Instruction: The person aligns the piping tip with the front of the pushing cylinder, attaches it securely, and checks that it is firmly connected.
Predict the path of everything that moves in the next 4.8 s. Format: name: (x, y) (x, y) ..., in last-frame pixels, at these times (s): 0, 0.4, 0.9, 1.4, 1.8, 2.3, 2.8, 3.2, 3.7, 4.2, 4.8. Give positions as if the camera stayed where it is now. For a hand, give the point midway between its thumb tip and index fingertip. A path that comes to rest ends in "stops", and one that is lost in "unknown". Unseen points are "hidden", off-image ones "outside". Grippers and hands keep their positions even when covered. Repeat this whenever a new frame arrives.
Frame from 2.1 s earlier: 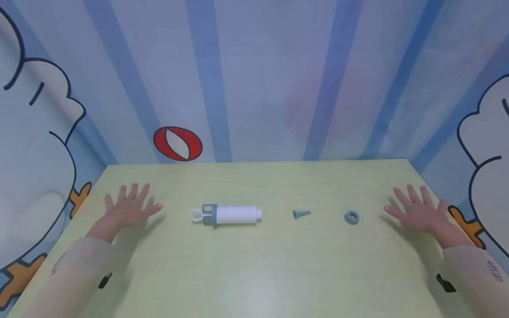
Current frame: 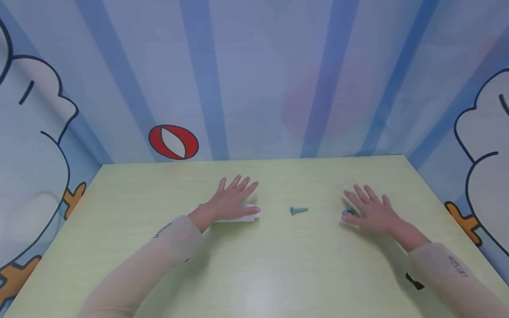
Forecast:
blue-gray coupler ring: (349, 214) (349, 214) (349, 214) (350, 213) (350, 213) (350, 213) (349, 213) (349, 212) (347, 211) (337, 208) (326, 208)
left hand: (258, 192) (272, 197) (283, 201) (290, 204) stops
right hand: (338, 200) (335, 204) (337, 206) (338, 207) (339, 208) (338, 208) (338, 208) (338, 208) (338, 205) (331, 204) (319, 204)

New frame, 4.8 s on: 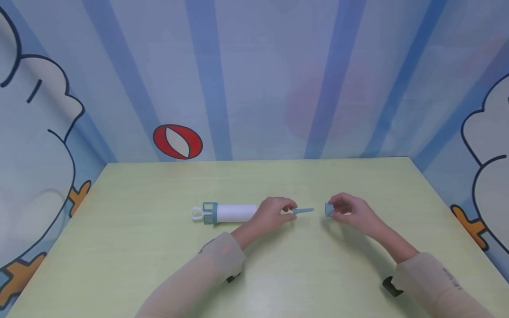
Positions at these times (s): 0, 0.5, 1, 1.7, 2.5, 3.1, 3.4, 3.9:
blue-gray piping tip: (303, 210) (304, 215) (305, 216) (311, 218) (312, 220) (312, 218) (314, 217) (316, 216)
blue-gray coupler ring: (329, 209) (319, 213) (311, 216) (305, 216) (303, 219) (302, 217) (304, 216) (307, 215)
left hand: (293, 208) (294, 211) (297, 213) (297, 214) (296, 215) (291, 214) (279, 209) (258, 207)
right hand: (323, 205) (313, 209) (306, 211) (301, 211) (297, 214) (298, 214) (299, 213) (302, 212)

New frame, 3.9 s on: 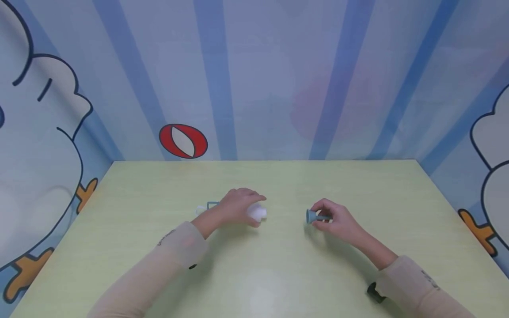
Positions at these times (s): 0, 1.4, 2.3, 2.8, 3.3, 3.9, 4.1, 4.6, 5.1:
white piping cylinder with plunger: (232, 212) (242, 213) (256, 215) stops
blue-gray piping tip: (321, 217) (316, 217) (307, 218) stops
blue-gray coupler ring: (311, 216) (307, 216) (297, 218) stops
left hand: (262, 207) (261, 213) (274, 217) (276, 217) (277, 217) stops
right hand: (306, 213) (302, 213) (292, 214) (291, 215) (291, 213) (292, 206) stops

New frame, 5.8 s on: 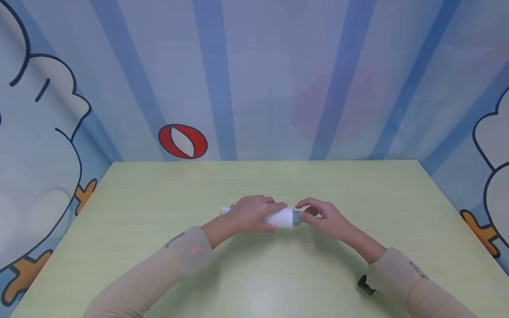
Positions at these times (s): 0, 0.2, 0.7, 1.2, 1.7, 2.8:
white piping cylinder with plunger: (258, 215) (258, 214) (260, 216) (259, 219) (260, 206) (260, 201)
blue-gray piping tip: (309, 218) (309, 217) (310, 217) (309, 222) (305, 209) (302, 204)
blue-gray coupler ring: (297, 218) (297, 216) (299, 217) (298, 222) (296, 209) (293, 203)
left hand: (278, 214) (278, 214) (280, 215) (279, 218) (278, 207) (275, 199)
right hand: (293, 208) (293, 211) (293, 212) (292, 215) (290, 204) (288, 199)

